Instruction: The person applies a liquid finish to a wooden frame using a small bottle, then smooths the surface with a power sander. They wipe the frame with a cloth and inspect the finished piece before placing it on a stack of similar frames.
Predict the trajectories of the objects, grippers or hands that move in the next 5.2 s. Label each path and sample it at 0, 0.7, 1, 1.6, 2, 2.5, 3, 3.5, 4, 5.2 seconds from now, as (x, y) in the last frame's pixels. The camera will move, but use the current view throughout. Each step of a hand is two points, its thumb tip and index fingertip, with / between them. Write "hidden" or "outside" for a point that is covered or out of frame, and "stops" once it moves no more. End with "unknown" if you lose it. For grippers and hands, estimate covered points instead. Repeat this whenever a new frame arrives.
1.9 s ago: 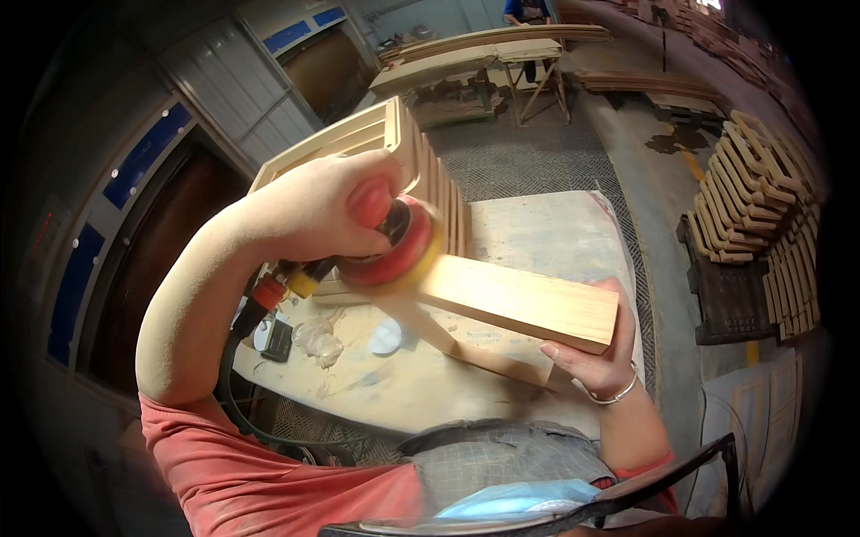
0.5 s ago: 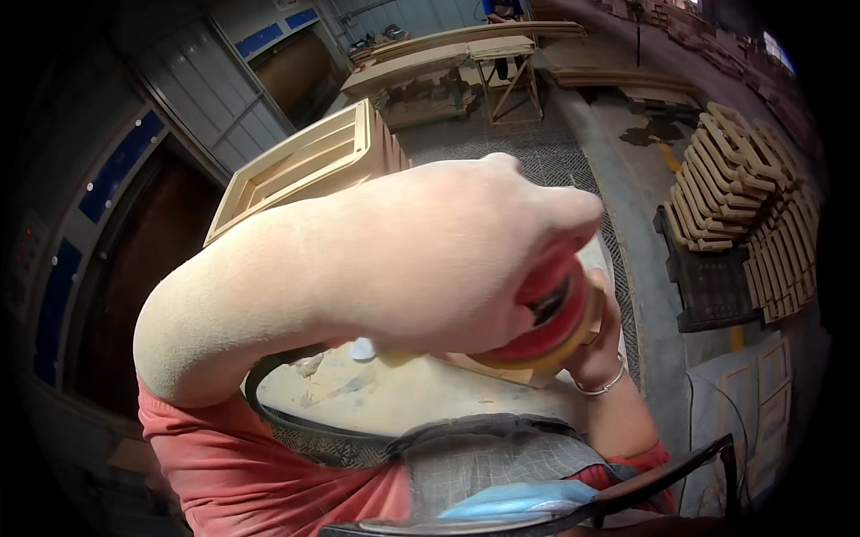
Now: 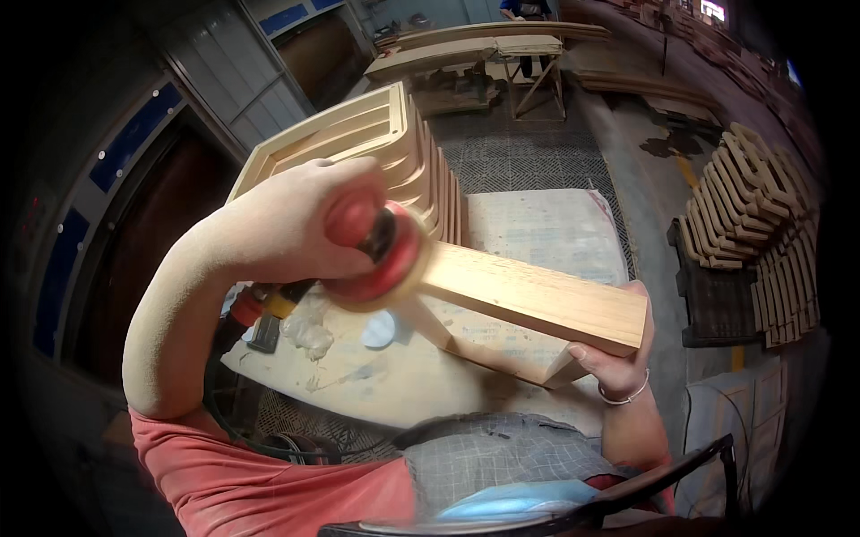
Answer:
red and yellow power sander: (372, 244) (387, 257) (346, 237) (314, 244) (327, 258) (393, 280) (309, 266) (325, 273) (386, 304) (366, 350)
wooden frame with rounded corners: (511, 306) (512, 319) (483, 311) (453, 300) (449, 298) (462, 334) (452, 305) (454, 295) (475, 337) (463, 261)
left hand: (358, 271)/(378, 206) (366, 265)/(387, 210) (337, 254)/(351, 202) (309, 268)/(316, 218) (323, 275)/(331, 237) (360, 265)/(402, 226) (305, 290)/(310, 242) (320, 295)/(327, 252) (357, 275)/(378, 241) (365, 364)/(362, 327)
right hand: (566, 352)/(602, 303) (572, 364)/(613, 291) (583, 368)/(595, 288) (531, 354)/(563, 303) (533, 357)/(563, 307) (527, 370)/(555, 314) (532, 365)/(563, 308) (538, 360)/(567, 303) (521, 365)/(554, 315) (530, 272)/(570, 209)

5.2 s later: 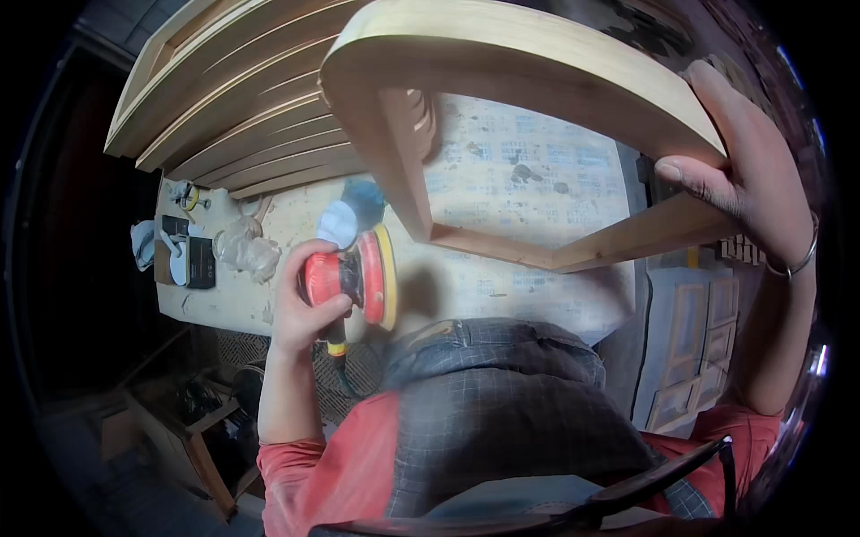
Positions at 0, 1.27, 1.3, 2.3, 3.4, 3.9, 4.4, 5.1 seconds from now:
red and yellow power sander: (347, 278) (505, 258) (508, 261) (513, 264) (450, 299) (505, 293) (551, 287) hidden
wooden frame with rounded corners: (517, 134) (508, 155) (505, 155) (526, 155) (572, 155) (517, 248) (588, 248) (591, 251)
left hand: (352, 300)/(332, 244) (505, 264)/(506, 241) (507, 265)/(508, 242) (512, 260)/(514, 249) (458, 323)/(455, 283) (485, 258)/(478, 242) (582, 274)/(579, 266) (527, 250)/(522, 242)
right hand: (655, 176)/(686, 99) (673, 191)/(687, 121) (677, 195)/(691, 124) (680, 217)/(689, 146) (699, 271)/(705, 198) (631, 287)/(645, 252) (640, 282)/(661, 247) (643, 284)/(658, 251)

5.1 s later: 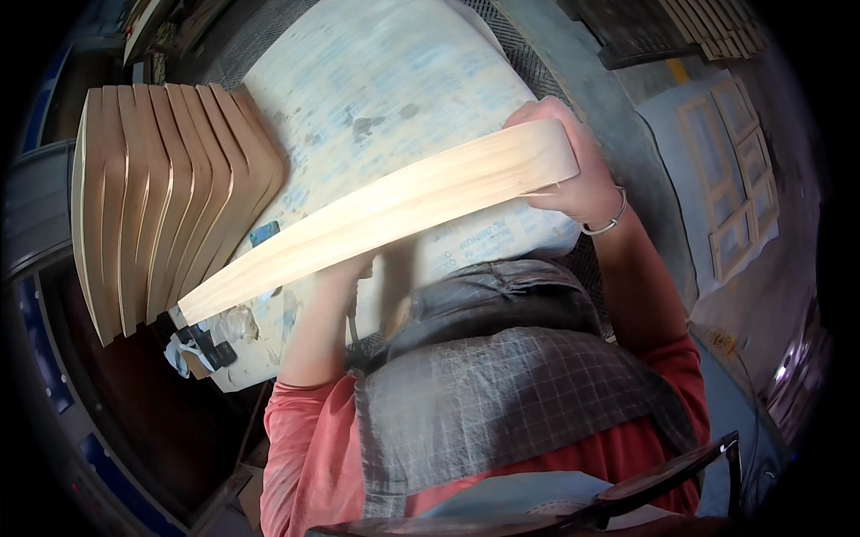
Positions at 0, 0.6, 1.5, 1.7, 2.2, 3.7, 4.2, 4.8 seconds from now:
red and yellow power sander: hidden hidden (493, 214) (456, 227) (370, 262) (374, 273) stops
wooden frame with rounded corners: (392, 211) (358, 223) (376, 218) (377, 217) (377, 213) (401, 164) (436, 173) (385, 208)
left hand: (392, 212)/(388, 204) (354, 230)/(350, 223) (491, 187)/(489, 174) (455, 208)/(452, 201) (376, 276)/(361, 244) (234, 349)/(234, 349) (207, 340)/(208, 336) (193, 358)/(185, 351)
right hand: (523, 192)/(517, 135) (538, 155)/(542, 131) (526, 184)/(525, 133) (530, 185)/(526, 136) (520, 199)/(522, 118) (641, 126)/(633, 83) (637, 141)/(624, 79) (625, 168)/(598, 90)

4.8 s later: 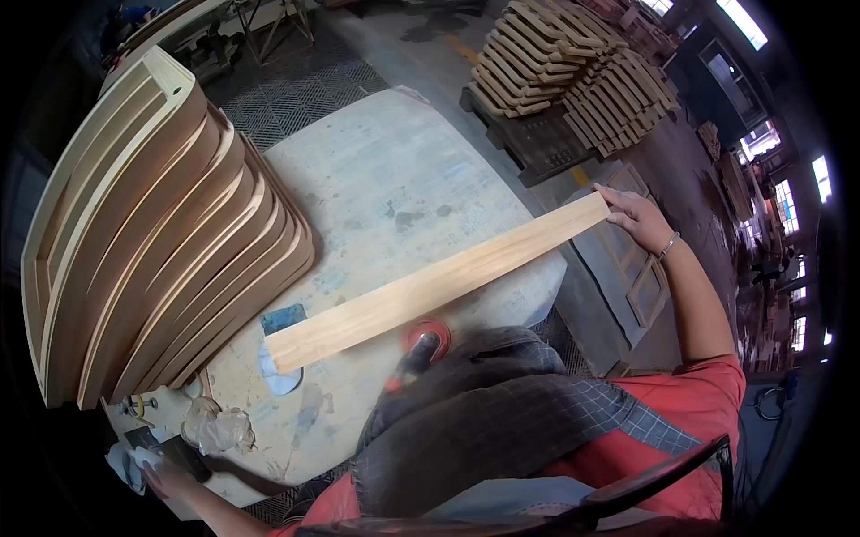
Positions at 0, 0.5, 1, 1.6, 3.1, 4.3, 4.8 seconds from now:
wooden frame with rounded corners: (443, 282) (485, 269) (550, 246) (560, 240) (552, 229) stops
small white squeeze bottle: (148, 459) (448, 392) (626, 265) (624, 245) (637, 207) (648, 197) (651, 193)
left hand: (154, 467)/(141, 456) (407, 422)/(369, 394) (573, 310)/(560, 296) (579, 298)/(563, 285) (589, 274)/(586, 249) (590, 269)/(609, 233) (599, 264)/(614, 236)
right hand: (613, 219)/(598, 184) (594, 230)/(588, 194) (589, 240)/(590, 201) (586, 243)/(590, 204) (585, 237)/(587, 196) stops

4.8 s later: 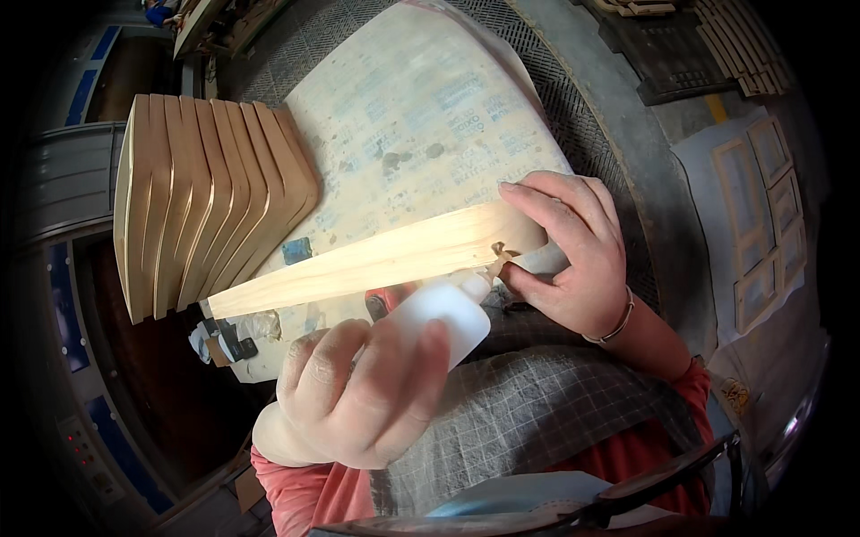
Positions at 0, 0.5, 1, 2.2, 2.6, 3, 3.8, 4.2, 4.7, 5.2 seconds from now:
wooden frame with rounded corners: (387, 260) (387, 260) (386, 259) (380, 261) (378, 259) (376, 258) (382, 253) (379, 247) (372, 245) (448, 192)
small white squeeze bottle: (437, 324) (436, 329) (418, 324) (400, 327) (397, 326) (420, 320) (428, 317) (380, 322) (319, 333) (229, 358)
left hand: (405, 348)/(432, 325) (389, 354)/(437, 334) (395, 345)/(414, 325) (370, 349)/(392, 326) (377, 344)/(395, 325) (381, 343)/(415, 324) (376, 337)/(415, 321) (346, 337)/(346, 316) (321, 345)/(312, 323) (229, 360)/(231, 362)
right hand: (510, 260)/(509, 194) (509, 260)/(507, 193) (509, 256)/(510, 190) (507, 259)/(511, 191) (508, 253)/(508, 188) (510, 253)/(507, 187) (514, 246)/(515, 173) (511, 242)/(520, 170) (534, 199)/(558, 148) (616, 179)/(633, 137)

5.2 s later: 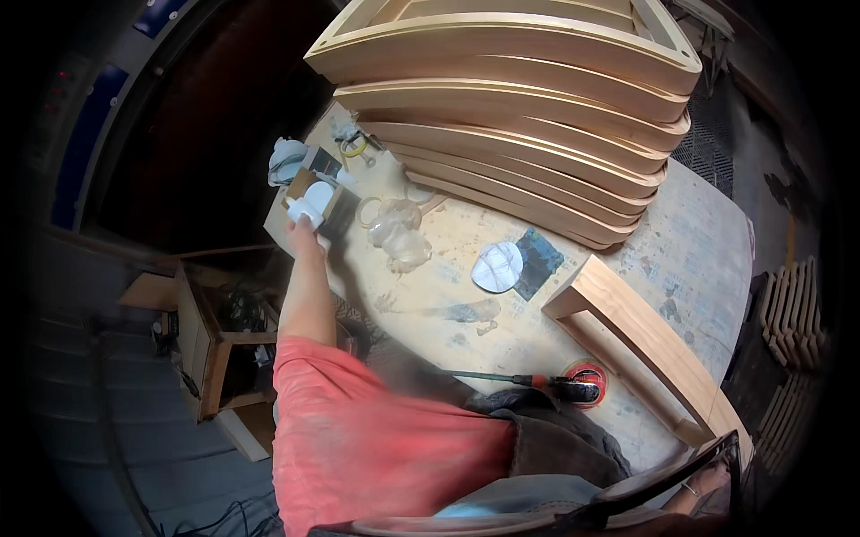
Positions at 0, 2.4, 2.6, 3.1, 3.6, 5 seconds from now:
red and yellow power sander: (578, 387) (732, 464) (732, 473) (734, 468) (752, 470) (644, 503)
wooden frame with rounded corners: (645, 349) (705, 427) (703, 439) (707, 433) (703, 410) (718, 445)
left hand: (305, 214)/(300, 215) (712, 485)/(746, 459) (718, 484)/(750, 462) (718, 485)/(753, 458) (730, 496)/(746, 484) (613, 518)/(658, 505)
right hand: (723, 455)/(742, 445) (696, 449)/(717, 431) (694, 454)/(717, 435) (699, 449)/(719, 433) (695, 447)/(712, 428) (731, 473)/(740, 447)

